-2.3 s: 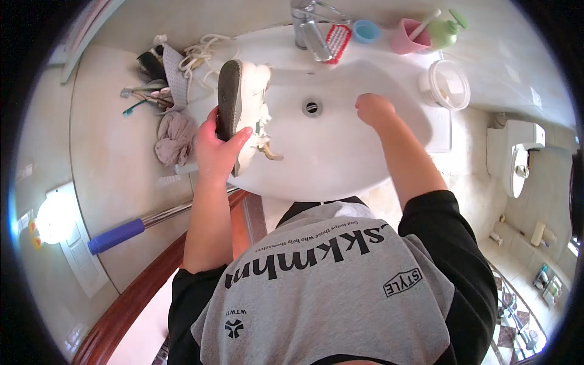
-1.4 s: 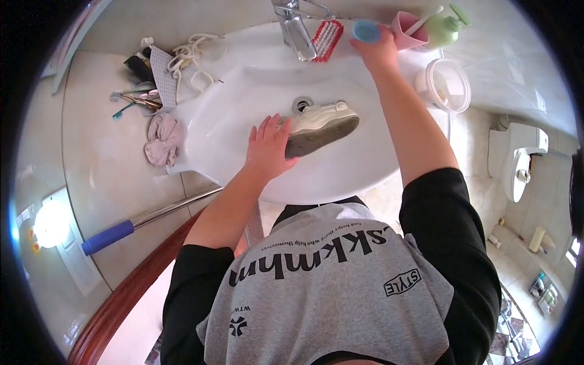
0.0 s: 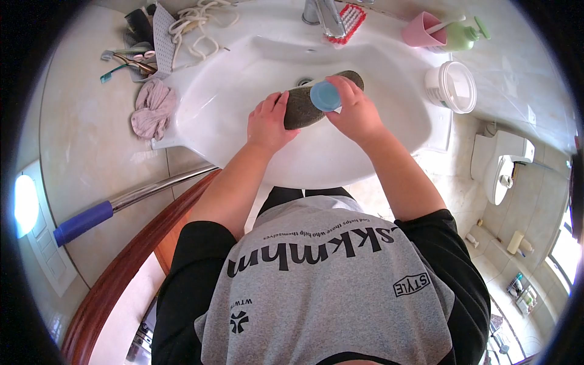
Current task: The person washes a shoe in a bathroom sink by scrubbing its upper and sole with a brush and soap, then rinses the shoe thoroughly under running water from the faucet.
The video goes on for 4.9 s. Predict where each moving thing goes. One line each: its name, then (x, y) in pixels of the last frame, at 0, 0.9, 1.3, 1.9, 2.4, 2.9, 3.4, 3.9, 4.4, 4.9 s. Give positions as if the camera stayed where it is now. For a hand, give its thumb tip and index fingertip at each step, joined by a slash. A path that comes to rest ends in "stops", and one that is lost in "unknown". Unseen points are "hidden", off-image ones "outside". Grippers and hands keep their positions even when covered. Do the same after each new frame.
white sneaker with dark sole: (315, 102) (316, 101) (317, 101) (319, 99) (319, 99) (319, 100) (324, 98) (322, 104) (328, 100) (324, 105)
small blue cup: (326, 96) (343, 82) (355, 78) (392, 44) (389, 21) stops
red and white scrub brush: (349, 23) (349, 23) (349, 23) (349, 23) (349, 23) (356, 56) (315, 95) (359, 76) (311, 109) (368, 81)
left hand: (295, 129)/(286, 93) (294, 128)/(285, 91) (294, 129)/(285, 91) (294, 129)/(285, 91) (294, 128)/(285, 92) (297, 127)/(281, 89) (303, 130)/(288, 100) (307, 132)/(290, 102) stops
right hand: (329, 109)/(330, 79) (338, 97)/(349, 66) (347, 96)/(360, 61) (376, 49)/(399, 41) (352, 34)/(363, 47) (355, 67)/(358, 72) (311, 112)/(319, 88) (342, 88)/(354, 75) (313, 115)/(324, 95) (349, 90)/(364, 79)

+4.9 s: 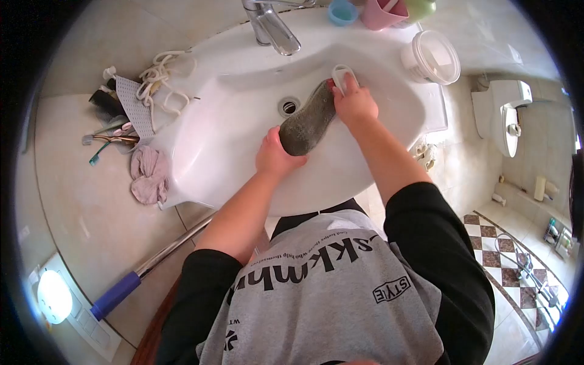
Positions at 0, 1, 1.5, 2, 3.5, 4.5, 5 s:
white sneaker with dark sole: (309, 120) (310, 122) (310, 123) (314, 116) (310, 126) (264, 140) (266, 139)
red and white scrub brush: (344, 83) (333, 96) (336, 96) (304, 121) (333, 100) (275, 118) (232, 107)
left hand: (303, 157)/(279, 129) (303, 156)/(279, 128) (303, 156)/(280, 126) (302, 157)/(278, 127) (296, 155)/(278, 124) (311, 178)/(313, 154) (312, 174)/(312, 152)
right hand: (329, 97)/(341, 81) (325, 113)/(333, 96) (323, 115)/(333, 98) (309, 130)/(315, 106) (327, 116)/(333, 95) (285, 132)/(275, 110) (238, 119)/(236, 100)

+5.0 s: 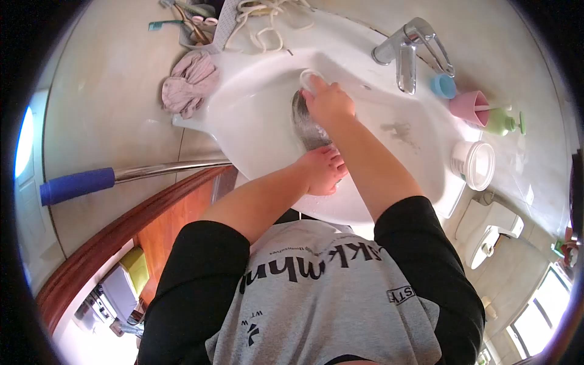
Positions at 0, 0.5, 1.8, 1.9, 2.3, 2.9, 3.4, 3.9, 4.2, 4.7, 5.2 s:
white sneaker with dark sole: (313, 130) (310, 116) (317, 132) (316, 133) (313, 134) (314, 127) (305, 124) (309, 126) (334, 138) stops
red and white scrub brush: (313, 85) (298, 121) (319, 85) (322, 89) (313, 91) (327, 126) (319, 96) (321, 90) (335, 133) (370, 121) (348, 131)
left hand: (331, 186)/(342, 168) (334, 186)/(344, 169) (334, 186)/(345, 170) (334, 186)/(344, 171) (332, 187)/(345, 172) (329, 188)/(339, 176) (311, 161)/(282, 122) (312, 161)/(286, 123) (315, 171)/(306, 123) (317, 175)/(317, 127) (317, 174)/(316, 128)
right hand: (307, 98)/(316, 81) (296, 127)/(299, 107) (316, 101)/(322, 85) (319, 104)/(326, 88) (308, 108)/(314, 92) (325, 132)/(332, 115) (312, 106)/(323, 92) (315, 110)/(324, 95) (329, 144)/(339, 126) (359, 127)/(370, 119) (344, 143)/(353, 126)

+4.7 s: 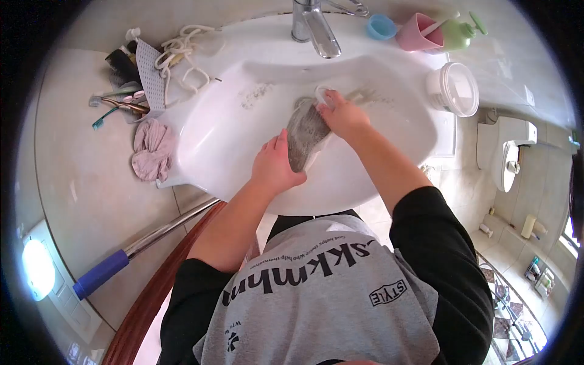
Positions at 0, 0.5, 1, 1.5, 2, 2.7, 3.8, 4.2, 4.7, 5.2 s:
white sneaker with dark sole: (307, 133) (304, 133) (308, 133) (306, 134) (309, 133) (314, 136) (290, 124) (289, 123) (309, 127) (309, 127)
red and white scrub brush: (327, 99) (309, 120) (329, 97) (324, 95) (336, 101) (362, 101) (307, 121) (315, 120) (378, 131) (387, 133)
left hand: (300, 175)/(279, 130) (299, 173)/(279, 132) (299, 172)/(282, 130) (298, 171)/(283, 128) (300, 168)/(284, 127) (282, 162)/(296, 119) (345, 173)/(342, 138) (342, 174)/(338, 144) (298, 95)/(295, 96) (308, 107)/(294, 95)
right hand: (318, 111)/(327, 97) (309, 133)/(312, 112) (321, 114)/(326, 98) (315, 113)/(322, 96) (330, 107)/(338, 97) (355, 102)/(362, 94) (311, 134)/(295, 121) (320, 133)/(310, 116) (379, 145)/(381, 124) (387, 149)/(390, 126)

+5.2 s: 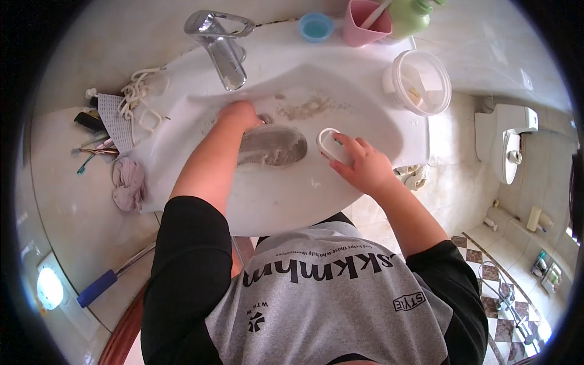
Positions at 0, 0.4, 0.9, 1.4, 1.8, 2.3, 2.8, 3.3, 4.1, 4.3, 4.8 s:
red and white scrub brush: (335, 147) (350, 144) (348, 140) (347, 140) (329, 118) (267, 131) (288, 111) (268, 115) (274, 63) (265, 51) (268, 48)
chrome faucet lever: (224, 24) (224, 24) (218, 23) (210, 20) stops
metal drain stopper: (263, 120) (262, 122) (259, 140) hidden hidden hidden hidden hidden hidden hidden hidden
left hand: (261, 125)/(249, 115) (252, 123)/(244, 120) (236, 38)/(244, 35) (248, 89)/(252, 94) (270, 83)/(274, 97) (246, 106)/(262, 111) (267, 93)/(278, 99) (253, 94)/(270, 94) (263, 99)/(275, 102) (262, 91)/(272, 89) (232, 150)/(217, 131)
right hand: (335, 165)/(339, 138) (345, 163)/(354, 133) (344, 160)/(354, 131) (345, 159)/(353, 131) (326, 137)/(339, 113) (249, 112)/(254, 116) (279, 103)/(276, 104) (266, 113)/(268, 102) (278, 60)/(285, 58) (268, 52)/(277, 44) (268, 74)/(275, 68)

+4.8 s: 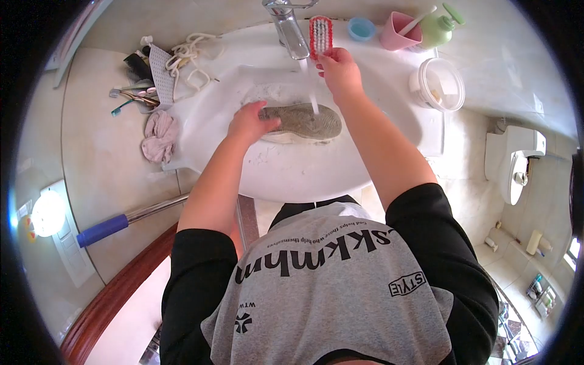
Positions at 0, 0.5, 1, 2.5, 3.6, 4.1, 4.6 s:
white sneaker with dark sole: (299, 122) (300, 118) (335, 106) (284, 114) (285, 113) (299, 113) (329, 108)
left hand: (272, 120)/(259, 102) (272, 137)/(256, 104) (300, 96)/(289, 92) (267, 135)/(254, 103) (297, 136)/(274, 122) (287, 92)/(292, 93) (295, 82)/(315, 83)
right hand: (320, 57)/(325, 55) (318, 112)/(333, 111) (351, 100)/(366, 99) (317, 88)/(303, 92) (301, 87)/(290, 93) (295, 80)/(299, 83) (342, 94)/(351, 90)

